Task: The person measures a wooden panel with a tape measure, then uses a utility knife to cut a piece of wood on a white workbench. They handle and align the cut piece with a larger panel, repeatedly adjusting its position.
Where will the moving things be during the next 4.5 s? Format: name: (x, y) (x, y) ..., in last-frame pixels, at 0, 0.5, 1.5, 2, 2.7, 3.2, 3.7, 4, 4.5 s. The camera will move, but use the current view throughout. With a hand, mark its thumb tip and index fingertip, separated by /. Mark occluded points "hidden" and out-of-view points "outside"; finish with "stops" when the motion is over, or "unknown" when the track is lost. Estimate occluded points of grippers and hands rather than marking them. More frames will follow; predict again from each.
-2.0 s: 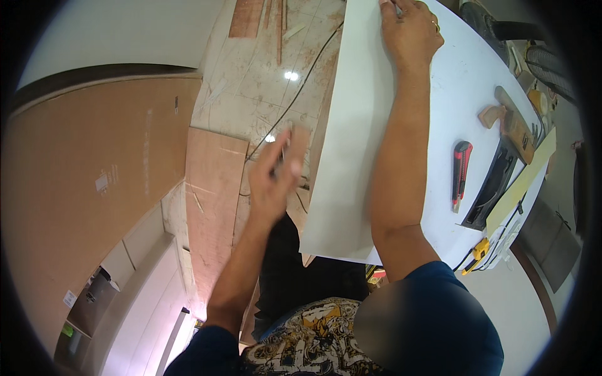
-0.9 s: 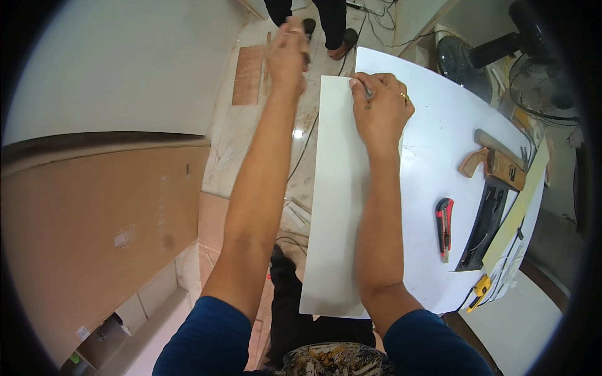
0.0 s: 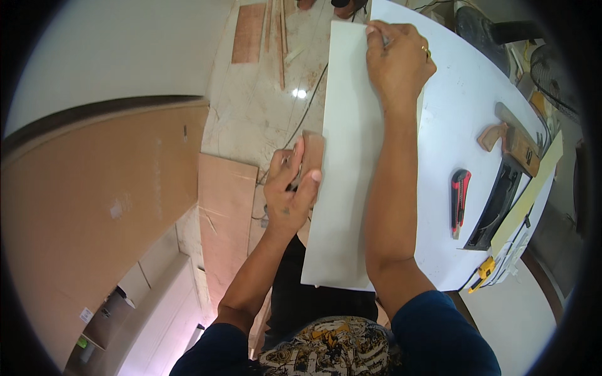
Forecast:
small wooden hand plane: (307, 164) outside (313, 118) (292, 14) (311, 196) (323, 21) (268, 133) (268, 233) (289, 222)
plywood panel with one white laminated face: (356, 150) (355, 155) (357, 153) (355, 154) (364, 155) (355, 155) (369, 164) (386, 172) (396, 184)
left hand: (317, 173)/(300, 142) outside (324, 124)/(304, 94) outside (319, 212)/(306, 181) (335, 25)/(320, 9) (258, 116)/(271, 110) (267, 224)/(272, 219) (290, 227)/(289, 217)
right hand: (373, 32)/(374, 28) (370, 34)/(370, 29) (375, 35)/(373, 31) (380, 33)/(380, 29) (379, 30)/(380, 26) (378, 36)/(376, 30) (380, 30)/(392, 14) (359, 52)/(381, 18) (353, 50)/(368, 20)

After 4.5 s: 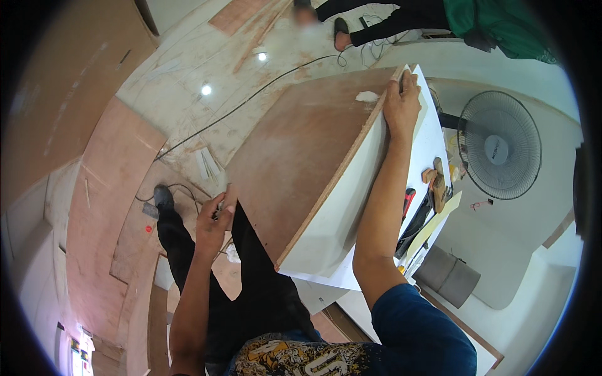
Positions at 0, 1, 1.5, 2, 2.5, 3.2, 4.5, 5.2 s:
small wooden hand plane: (226, 203) (239, 191) (251, 213) (312, 323) (189, 273) (257, 252) (218, 232) (321, 188)
plywood panel with one white laminated face: (356, 188) (364, 171) (379, 202) (379, 202) (379, 202) (333, 160) (376, 177) (355, 181)
left hand: (231, 209)/(224, 198) (244, 194)/(235, 184) (258, 230)/(201, 156) (310, 332)/(334, 262) (197, 289)/(150, 239) (260, 257)/(254, 232) (219, 237)/(222, 218) (329, 201)/(319, 172)
right hand: (390, 81)/(406, 71) (377, 110)/(377, 104) (357, 156)/(353, 121) (334, 305)/(334, 281) (360, 104)/(346, 70) (387, 99)/(404, 78) (334, 276)/(346, 259) (422, 115)/(426, 108)

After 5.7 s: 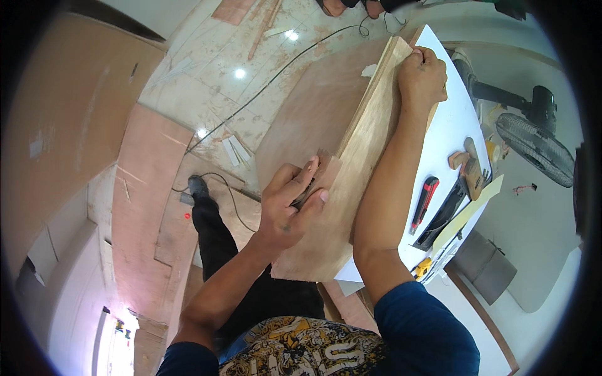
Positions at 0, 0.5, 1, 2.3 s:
small wooden hand plane: (315, 182) (374, 51) (316, 167) (328, 156)
plywood panel with one white laminated face: (356, 167) (364, 143) (359, 153) (364, 155)
left hand: (322, 196)/(314, 160) (386, 53)/(372, 31) (324, 170)/(316, 139) (333, 167)/(326, 133)

